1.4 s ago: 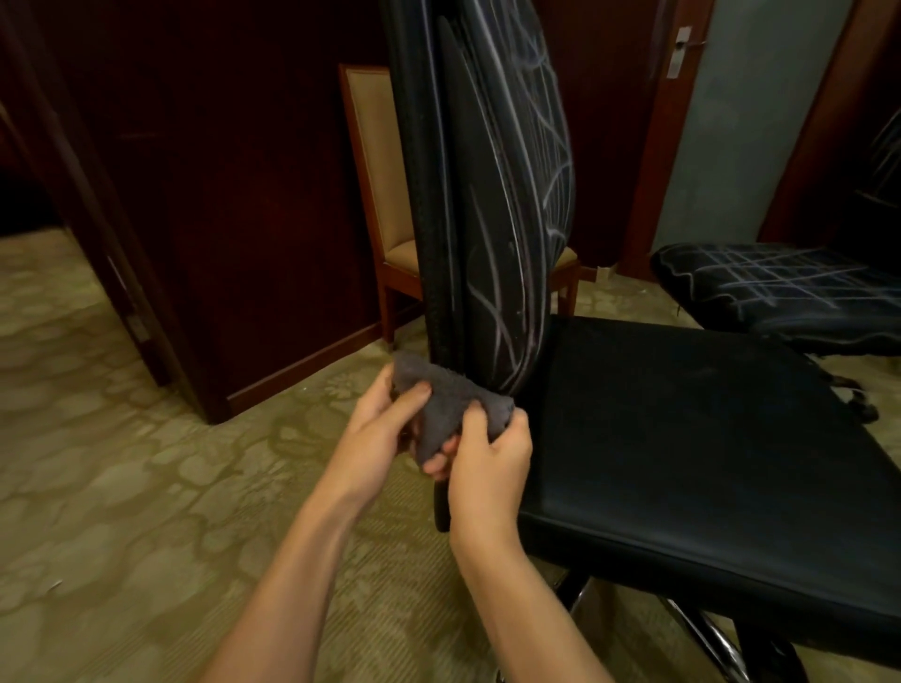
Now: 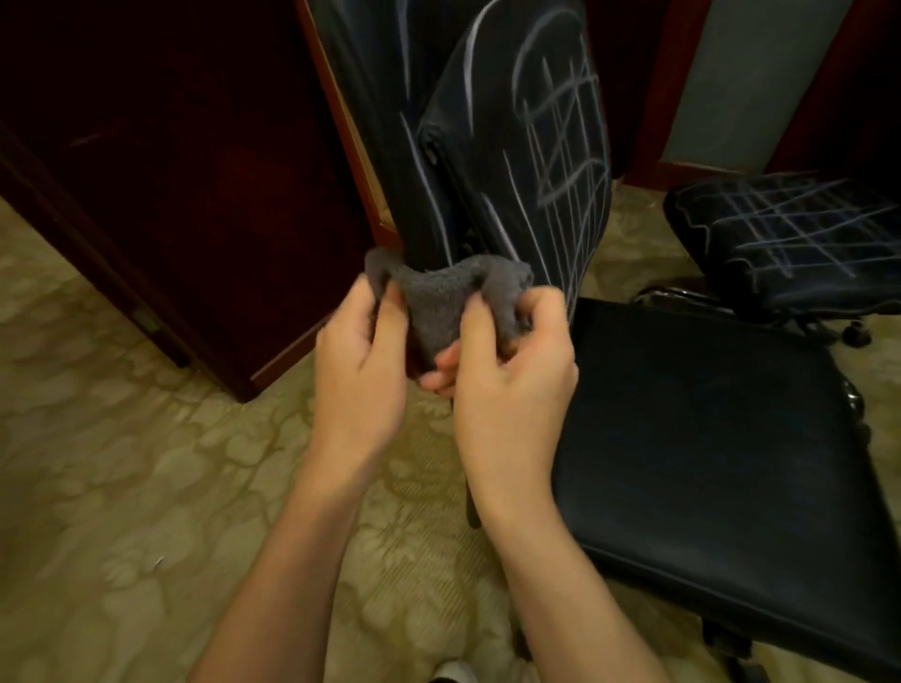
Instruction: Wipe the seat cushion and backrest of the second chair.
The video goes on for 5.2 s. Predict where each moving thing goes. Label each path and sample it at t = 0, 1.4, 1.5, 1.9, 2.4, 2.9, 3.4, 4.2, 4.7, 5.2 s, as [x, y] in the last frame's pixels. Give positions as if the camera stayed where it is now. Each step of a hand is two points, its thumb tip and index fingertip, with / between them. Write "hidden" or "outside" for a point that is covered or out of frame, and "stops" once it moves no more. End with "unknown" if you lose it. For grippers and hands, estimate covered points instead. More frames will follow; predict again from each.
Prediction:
grey cleaning cloth: [443, 300] [404, 226] [372, 132] [374, 130] outside outside outside outside outside outside
black swivel chair with chalked backrest and clean seat: [570, 317] [570, 317] [570, 317] [600, 306] [620, 294] [602, 330] [644, 349] [681, 374] [599, 390] [623, 473]
left hand: [399, 285]/[428, 290] [350, 208]/[389, 211] [308, 103]/[349, 89] [332, 137]/[361, 133] outside outside outside outside outside outside
right hand: [477, 303]/[482, 316] [445, 205]/[451, 235] [426, 103]/[434, 135] [406, 90]/[412, 106] outside outside outside outside outside outside

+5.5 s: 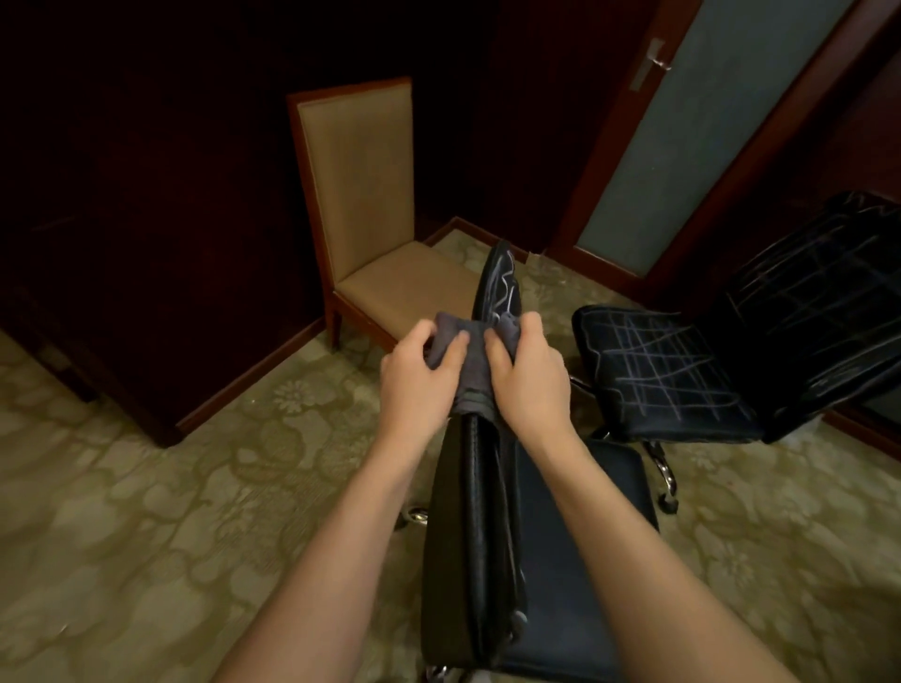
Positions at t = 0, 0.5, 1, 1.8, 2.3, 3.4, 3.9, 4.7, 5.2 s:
grey cleaning cloth: [474, 359] [477, 448] [483, 438] [480, 360] [496, 255] [519, 241] [518, 266] [517, 280] [562, 242]
black swivel chair with chalked backrest and clean seat: [512, 507] [524, 564] [529, 557] [556, 475] [530, 417] [525, 394] [562, 373] [562, 375] [538, 390]
left hand: [463, 332]/[457, 350] [469, 404]/[459, 429] [475, 401]/[476, 412] [474, 320]/[461, 342] [488, 231]/[481, 248] [516, 217]/[505, 227] [519, 241]/[510, 245] [532, 260]/[501, 261] [575, 221]/[561, 208]
right hand: [489, 334]/[503, 342] [494, 410]/[512, 422] [500, 403]/[513, 415] [495, 333]/[513, 338] [507, 231]/[515, 230] [540, 218]/[544, 228] [532, 246]/[540, 253] [527, 269]/[541, 272] [571, 233]/[575, 237]

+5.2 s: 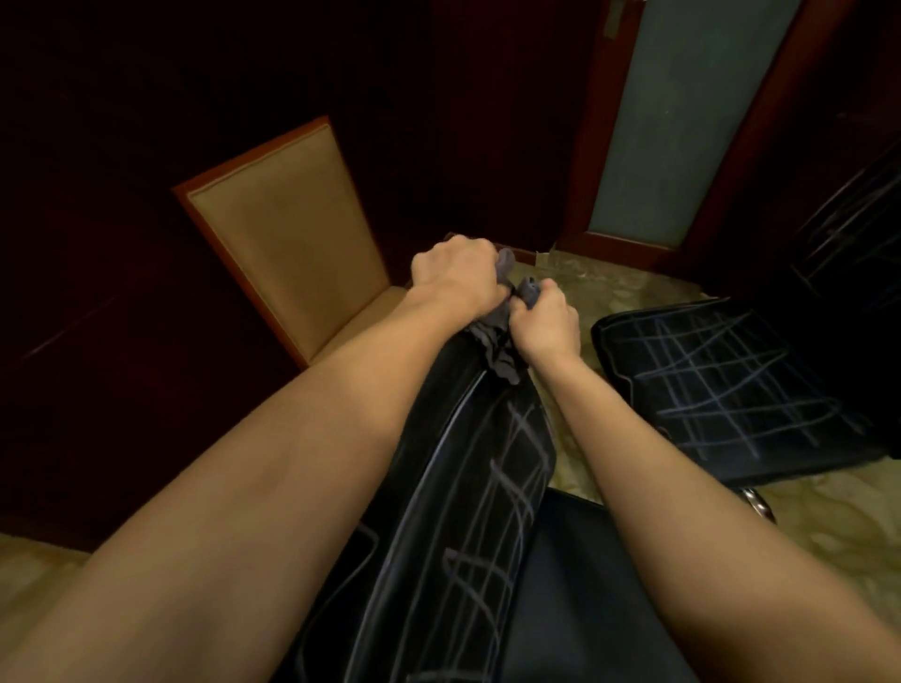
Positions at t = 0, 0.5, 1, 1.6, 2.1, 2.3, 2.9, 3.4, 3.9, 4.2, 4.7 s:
grey cleaning cloth: [504, 313] [413, 448] [520, 298] [320, 603] [399, 466] [303, 637] [307, 597] outside outside [234, 659] [370, 426]
black swivel chair with chalked backrest and clean seat: [507, 549] [475, 607] [503, 566] [515, 611] [485, 671] [512, 662] outside outside outside outside [497, 602]
left hand: [511, 284]/[491, 264] [428, 401]/[399, 387] [517, 286]/[493, 261] [323, 586]/[308, 544] [402, 436]/[374, 426] [299, 608]/[272, 585] [304, 568]/[269, 550] outside outside [226, 618]/outside [366, 397]/[351, 405]
right hand: [512, 298]/[524, 297] [424, 413]/[440, 412] [533, 284]/[543, 286] [344, 550]/[370, 542] [422, 432]/[435, 424] [326, 587]/[350, 571] [332, 553]/[348, 547] outside outside [246, 586]/[283, 583] [375, 385]/[399, 368]

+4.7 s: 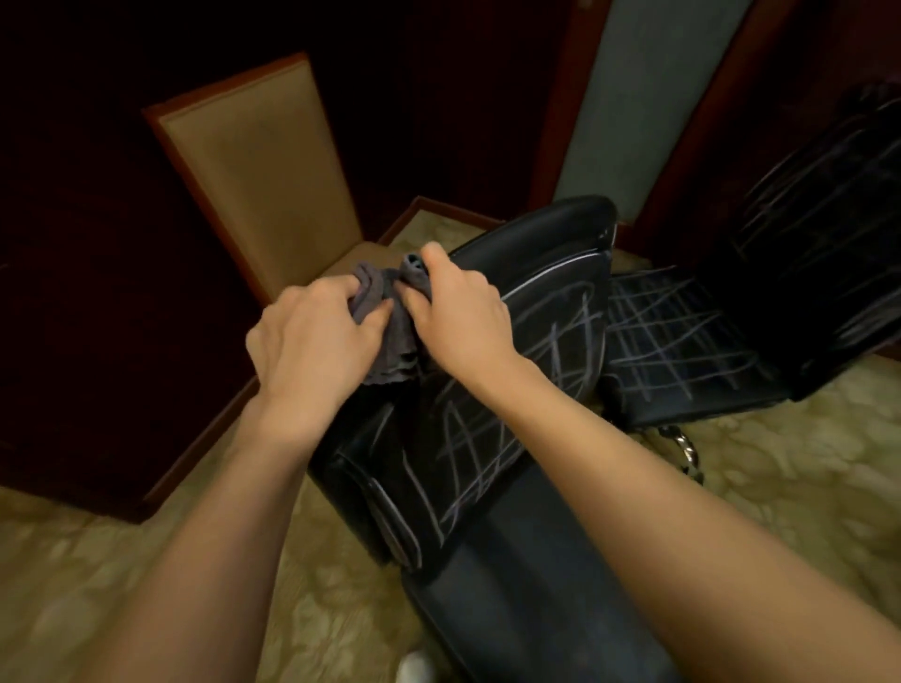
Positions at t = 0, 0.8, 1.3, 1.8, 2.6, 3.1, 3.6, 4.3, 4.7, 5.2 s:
grey cleaning cloth: [390, 318] [690, 238] [773, 239] outside outside outside outside outside outside outside
black swivel chair with chalked backrest and clean seat: [500, 458] [540, 422] [560, 423] [648, 454] [714, 512] [744, 535] [727, 533] [713, 525] stops
left hand: [388, 291]/[371, 302] [677, 211]/[642, 218] [764, 212]/[729, 213] outside/[876, 277] outside outside outside outside outside outside
right hand: [398, 278]/[417, 268] [725, 227]/[733, 223] [802, 219]/[800, 211] outside outside outside outside outside outside outside

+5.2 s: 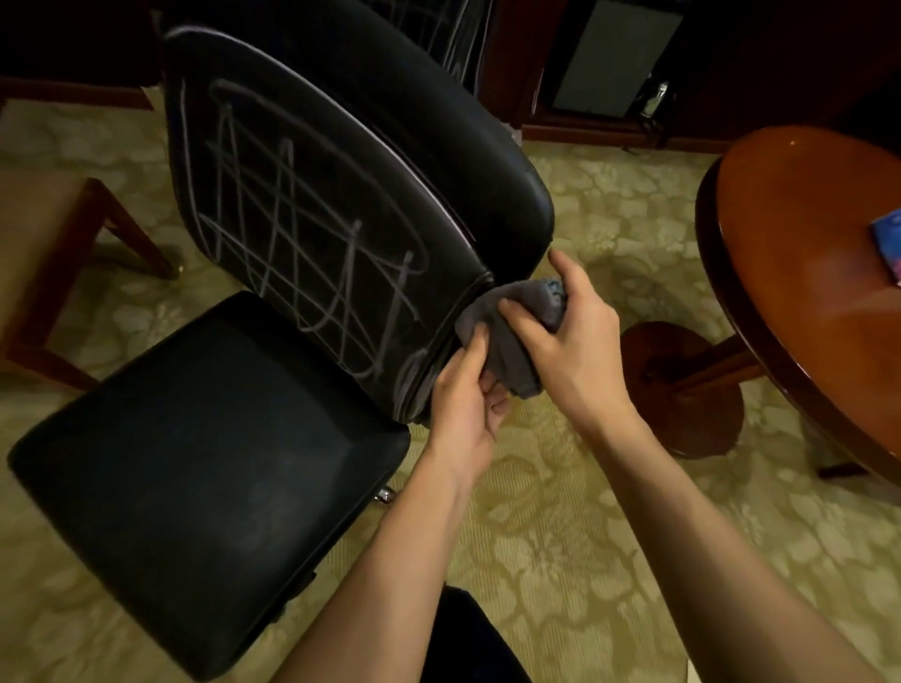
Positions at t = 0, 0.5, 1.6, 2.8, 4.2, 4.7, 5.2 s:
grey cleaning cloth: [510, 331] [499, 333] [458, 361] [440, 355] [447, 406] [441, 428] [436, 432]
left hand: [484, 328]/[502, 338] [480, 318]/[486, 315] [435, 351]/[456, 354] [425, 362]/[423, 387] [431, 400]/[443, 419] [434, 423]/[437, 442] [424, 423]/[417, 431]
right hand: [503, 300]/[548, 242] [484, 293]/[503, 293] [441, 322]/[456, 320] [428, 325]/[442, 324] [440, 389]/[452, 388] [441, 415]/[450, 419] [449, 420]/[447, 422]

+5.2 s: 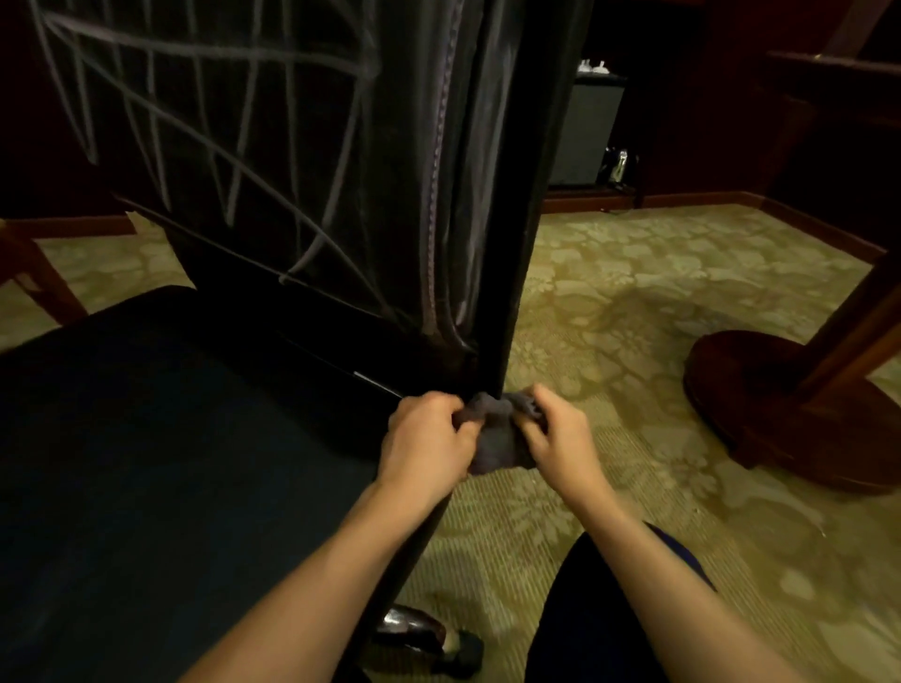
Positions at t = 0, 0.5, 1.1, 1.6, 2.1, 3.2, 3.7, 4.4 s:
grey cleaning cloth: [500, 430] [500, 359] [485, 319] [435, 383] [475, 399] [441, 380] [443, 388] [465, 358]
left hand: [475, 407]/[465, 431] [472, 374]/[485, 395] [486, 338]/[478, 407] [387, 359]/[402, 367] [443, 373]/[443, 378] [430, 350]/[435, 373] [427, 367]/[431, 383] [439, 357]/[441, 354]
right hand: [516, 409]/[516, 409] [518, 304]/[523, 318] [508, 252]/[520, 263] [457, 391]/[475, 397] [493, 401]/[511, 424] [461, 365]/[469, 362] [468, 381]/[471, 380] [487, 334]/[490, 326]

